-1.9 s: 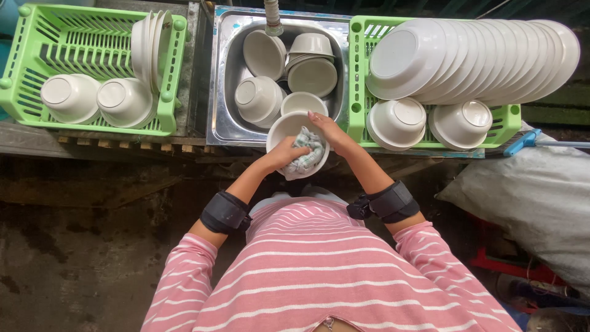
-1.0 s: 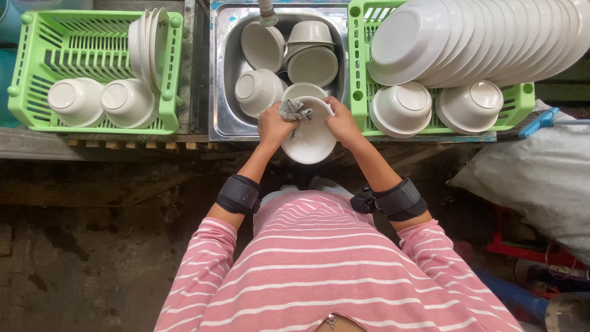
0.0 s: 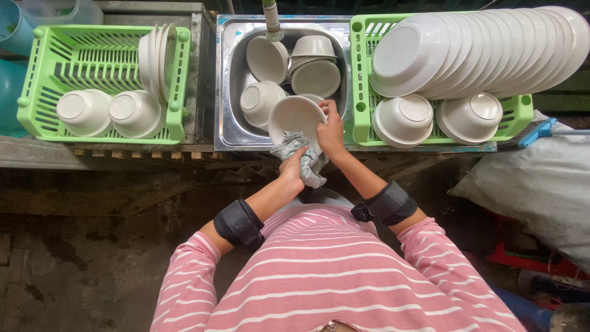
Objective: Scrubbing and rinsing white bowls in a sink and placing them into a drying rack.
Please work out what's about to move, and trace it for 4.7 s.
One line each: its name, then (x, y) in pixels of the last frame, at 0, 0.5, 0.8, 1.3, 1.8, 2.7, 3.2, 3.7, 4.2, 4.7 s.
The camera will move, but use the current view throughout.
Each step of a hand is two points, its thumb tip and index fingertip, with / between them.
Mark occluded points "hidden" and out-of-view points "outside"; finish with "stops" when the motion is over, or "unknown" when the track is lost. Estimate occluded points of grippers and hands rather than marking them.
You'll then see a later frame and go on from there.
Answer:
white bowl: (299, 124) (301, 156) (302, 170) (306, 153) (306, 131) (309, 129) (312, 151) (299, 136) (302, 146) (301, 144)
green-gray checked dishcloth: (301, 156) (289, 133) (304, 142) (295, 128) (286, 141) (313, 119) (320, 164) (309, 126) (307, 153) (314, 145)
left hand: (306, 146)/(306, 147) (292, 142)/(283, 125) (300, 147)/(305, 134) (299, 135)/(287, 126) (295, 143)/(287, 137) (325, 139)/(308, 111) (314, 176)/(325, 157) (312, 135)/(298, 108) (305, 167)/(299, 151) (312, 149)/(316, 133)
right hand: (322, 120)/(321, 105) (322, 143)/(315, 126) (308, 153)/(301, 136) (322, 137)/(319, 121) (328, 118)/(330, 103) (330, 114)/(324, 109) (321, 120)/(316, 123) (317, 110)/(316, 113) (309, 122)/(312, 127) (318, 111)/(314, 121)

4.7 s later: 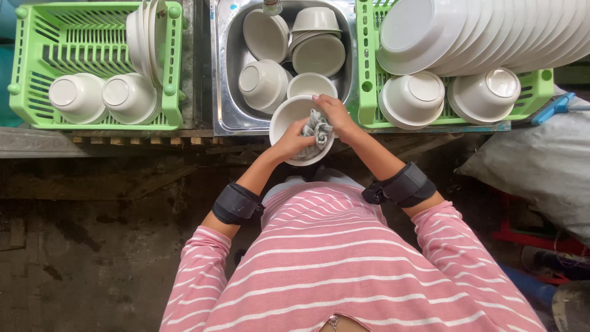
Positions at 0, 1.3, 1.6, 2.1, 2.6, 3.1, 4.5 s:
white bowl: (301, 130) (312, 126) (304, 124) (308, 127) (308, 138) (309, 147) (305, 117)
green-gray checked dishcloth: (315, 132) (315, 127) (306, 124) (295, 136) (312, 120) (307, 165) (302, 135)
left hand: (313, 136)/(317, 118) (277, 105)/(277, 93) (280, 111)/(287, 106) (273, 110)/(288, 105) (289, 122)/(288, 113) (281, 123)/(295, 125) (291, 139)/(288, 106)
right hand: (319, 95)/(315, 105) (331, 90)/(318, 97) (332, 92)/(334, 82) (294, 141)/(289, 120) (310, 146)/(301, 136) (305, 171)/(296, 165) (299, 125)/(295, 126)

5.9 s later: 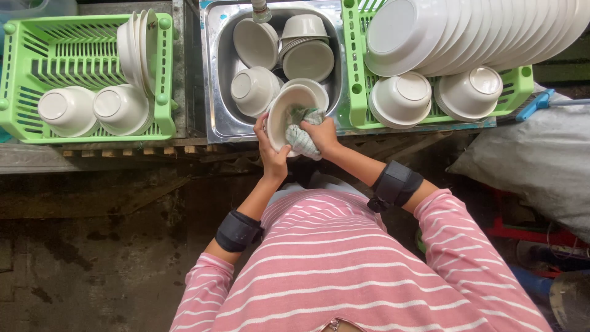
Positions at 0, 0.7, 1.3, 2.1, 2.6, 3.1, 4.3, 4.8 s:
white bowl: (293, 119) (291, 119) (301, 109) (269, 124) (283, 125) (285, 133) (271, 120) (273, 122)
green-gray checked dishcloth: (303, 132) (299, 118) (317, 124) (287, 119) (292, 105) (283, 115) (276, 111) (290, 110)
left hand: (286, 147)/(265, 113) (276, 129)/(272, 102) (271, 122)/(263, 122) (251, 112)/(260, 104) (266, 118)/(273, 128) (263, 121)/(281, 125) (257, 106)/(269, 110) (255, 112)/(269, 108)
right hand: (301, 124)/(307, 120) (295, 105)/(304, 95) (319, 111)/(326, 100) (286, 124)/(301, 70) (283, 91)/(284, 77) (273, 102)/(295, 70) (276, 108)/(285, 88) (290, 94)/(284, 91)

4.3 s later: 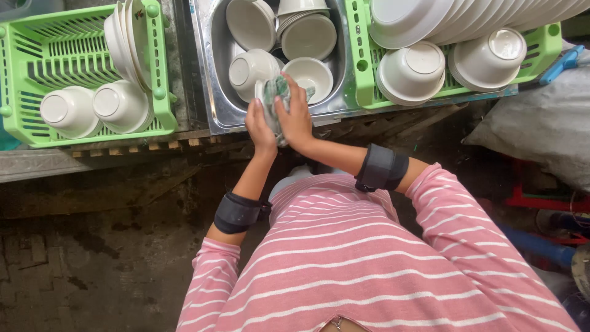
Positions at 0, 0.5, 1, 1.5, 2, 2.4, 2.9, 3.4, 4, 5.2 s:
white bowl: (273, 113) (275, 116) (263, 104) (275, 116) (270, 114) (271, 111) (285, 129) (289, 135) (276, 133) (272, 115)
green-gray checked dishcloth: (277, 103) (293, 100) (293, 105) (297, 77) (276, 137) (258, 138) (290, 144) (290, 152) (290, 131) (285, 102)
left hand: (257, 100)/(270, 102) (255, 107)/(270, 101) (240, 106)/(252, 98) (240, 121)/(257, 114) (254, 124)/(260, 113) (242, 116)/(268, 105) (261, 120)/(267, 108) (248, 120)/(272, 118) (238, 111)/(248, 115) (251, 109)/(270, 109)
right hand: (278, 100)/(285, 77) (292, 83)/(285, 79) (293, 96)/(305, 85) (292, 78)/(291, 81) (278, 150)/(267, 122) (271, 129)/(259, 92) (297, 142)/(277, 133) (283, 148)/(259, 132) (291, 140)/(279, 122) (281, 108)/(283, 89)

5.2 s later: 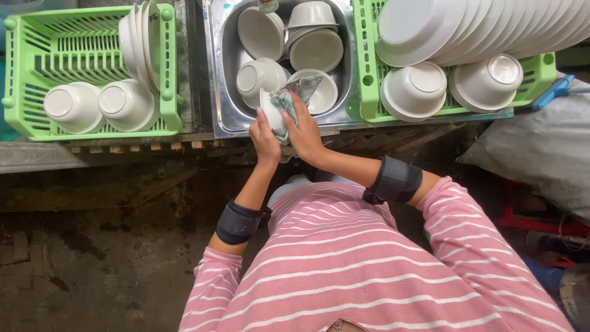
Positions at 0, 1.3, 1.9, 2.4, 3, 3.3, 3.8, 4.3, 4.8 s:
white bowl: (278, 118) (273, 126) (278, 124) (267, 123) (268, 121) (263, 120) (268, 124) (261, 116) (271, 120)
green-gray checked dishcloth: (292, 107) (278, 105) (281, 98) (284, 105) (285, 119) (280, 121) (285, 123) (278, 116) (298, 95)
left hand: (258, 111)/(277, 113) (246, 112)/(272, 103) (251, 108)/(280, 118) (254, 108)/(266, 105) (257, 109)/(266, 109) (246, 109)/(261, 111) (249, 112)/(263, 112) (238, 109)/(255, 103) (238, 118)/(252, 107)
right hand: (287, 112)/(290, 94) (260, 127)/(269, 102) (279, 101)/(280, 96) (288, 103)/(291, 92) (276, 107)/(281, 101) (276, 120)/(280, 117) (286, 115)/(286, 119) (269, 133)/(274, 105) (302, 72)/(285, 75)

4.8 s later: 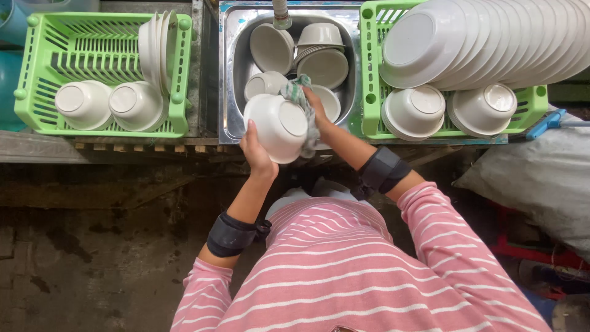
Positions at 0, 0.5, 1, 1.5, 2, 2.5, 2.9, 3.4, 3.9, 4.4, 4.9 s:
white bowl: (276, 127) (283, 125) (289, 132) (294, 150) (276, 161) (237, 167) (230, 165) (234, 172) (264, 221) (242, 247) (211, 214)
green-gray checked dishcloth: (302, 105) (284, 127) (289, 112) (301, 165) (259, 172) (217, 121) (219, 107) (212, 132) stops
left hand: (244, 123)/(258, 113) (248, 122)/(273, 122) (259, 125)/(276, 119) (270, 135)/(277, 125) (240, 154)/(257, 148) (207, 173)/(217, 166) (198, 175)/(212, 167) (200, 182)/(216, 169) (236, 236)/(240, 218) (213, 272)/(214, 249) (184, 236)/(185, 220)
right hand: (308, 84)/(291, 86) (280, 131)/(289, 109) (284, 122)/(289, 85) (304, 171)/(288, 156) (273, 181)/(260, 172) (242, 132)/(238, 113) (247, 127)/(242, 100) (249, 140)/(244, 143) (281, 204)/(268, 198) (258, 230)/(246, 219) (221, 200)/(213, 188)

